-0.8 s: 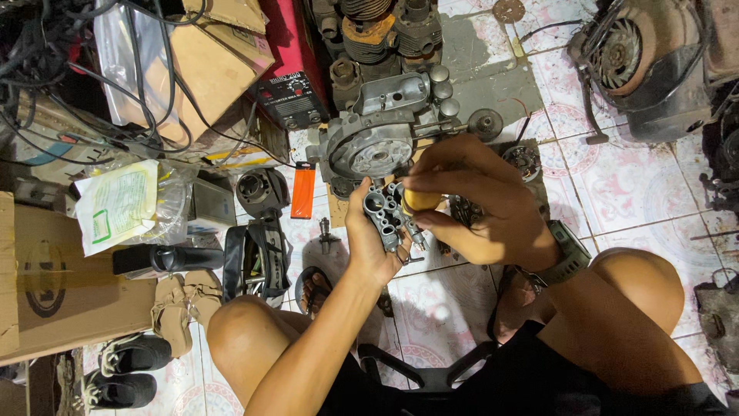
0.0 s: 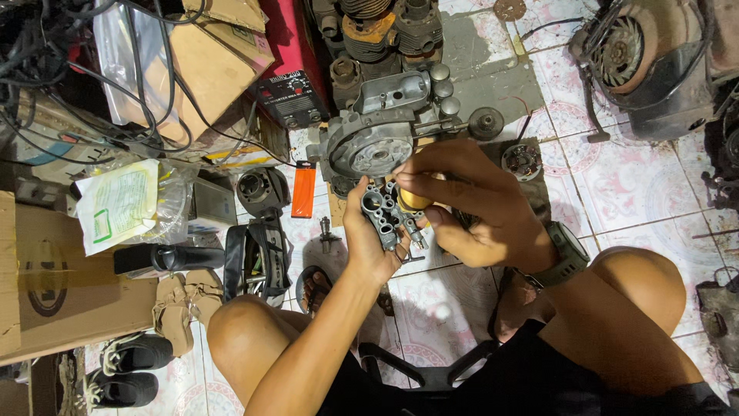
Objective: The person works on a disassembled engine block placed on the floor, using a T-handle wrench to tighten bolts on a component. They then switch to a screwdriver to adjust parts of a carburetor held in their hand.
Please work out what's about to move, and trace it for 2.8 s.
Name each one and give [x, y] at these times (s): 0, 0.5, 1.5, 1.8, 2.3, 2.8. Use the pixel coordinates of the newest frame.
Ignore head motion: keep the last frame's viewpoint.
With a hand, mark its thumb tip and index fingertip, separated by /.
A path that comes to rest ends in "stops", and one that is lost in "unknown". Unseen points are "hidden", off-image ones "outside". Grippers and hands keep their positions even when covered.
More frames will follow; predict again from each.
right hand: [427, 205]/[407, 181] [402, 224]/[404, 186] [394, 220]/[400, 186] [397, 217]/[400, 182] [418, 206]/[407, 172] [403, 210]/[404, 186]

